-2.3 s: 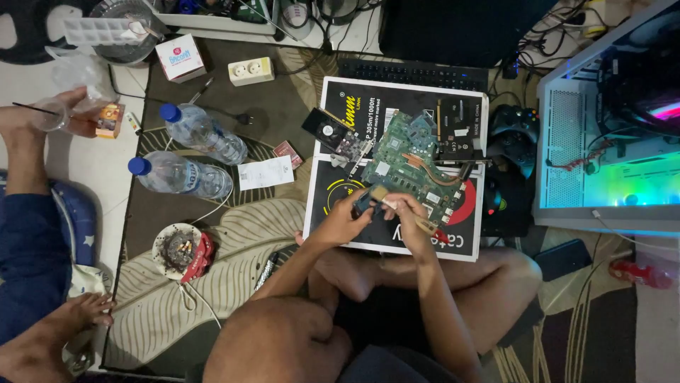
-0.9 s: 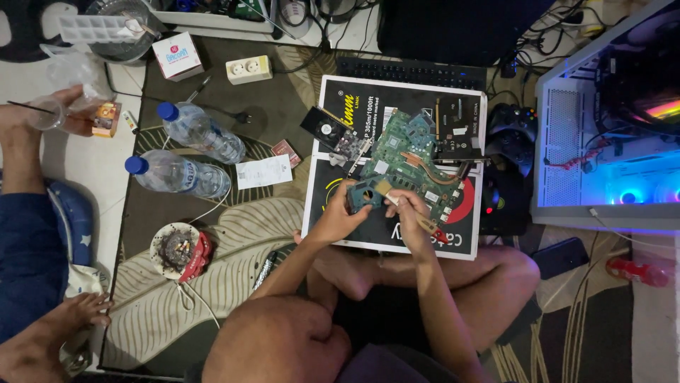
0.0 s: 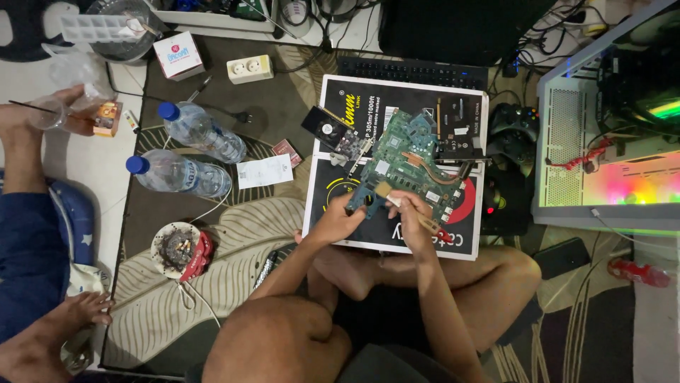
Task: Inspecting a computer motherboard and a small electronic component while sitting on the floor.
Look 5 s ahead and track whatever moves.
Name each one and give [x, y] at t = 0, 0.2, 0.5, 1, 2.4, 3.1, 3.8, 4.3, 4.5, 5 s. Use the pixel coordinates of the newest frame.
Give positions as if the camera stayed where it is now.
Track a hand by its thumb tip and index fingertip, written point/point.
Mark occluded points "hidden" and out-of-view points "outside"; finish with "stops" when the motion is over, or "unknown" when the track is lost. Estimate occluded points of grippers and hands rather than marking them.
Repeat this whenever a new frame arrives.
left hand: [364, 211]/[362, 216] [364, 212]/[362, 217] [362, 212]/[361, 216] [362, 213]/[361, 217] [371, 210]/[371, 179] stops

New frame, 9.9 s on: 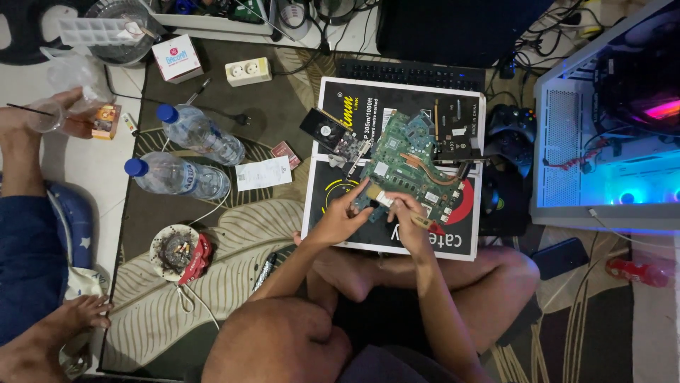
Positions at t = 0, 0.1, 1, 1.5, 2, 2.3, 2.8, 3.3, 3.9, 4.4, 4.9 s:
left hand: [369, 213]/[368, 181] [370, 213]/[369, 181] [369, 213]/[368, 181] [369, 213]/[370, 182] [369, 213]/[369, 182] [368, 213]/[368, 182] [370, 213]/[369, 182] [371, 213]/[370, 182] [369, 210]/[368, 186] [369, 210]/[368, 185] [358, 202]/[368, 186]

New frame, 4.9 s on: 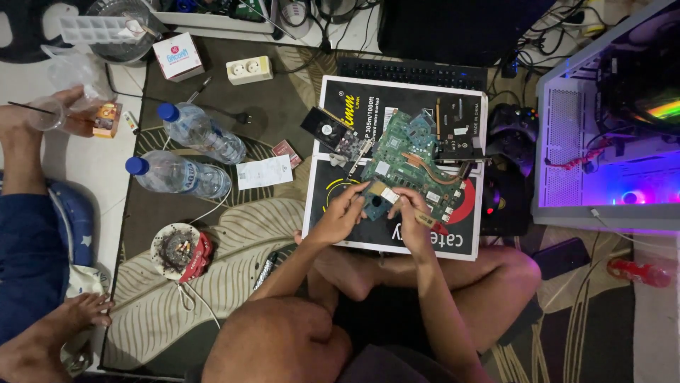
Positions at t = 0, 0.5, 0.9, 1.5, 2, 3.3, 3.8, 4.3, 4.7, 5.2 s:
left hand: [359, 200]/[369, 185] [357, 198]/[368, 185] [361, 201]/[368, 184] [369, 208]/[373, 180] [371, 213]/[371, 182] [379, 230]/[369, 174] stops
right hand: [404, 198]/[393, 190] [399, 199]/[386, 195] [404, 196]/[391, 190] [403, 195]/[390, 190] [397, 198]/[383, 197] [399, 198]/[384, 193] [394, 199]/[380, 196] [392, 201]/[378, 201] [397, 197]/[383, 193] [394, 200]/[380, 199]

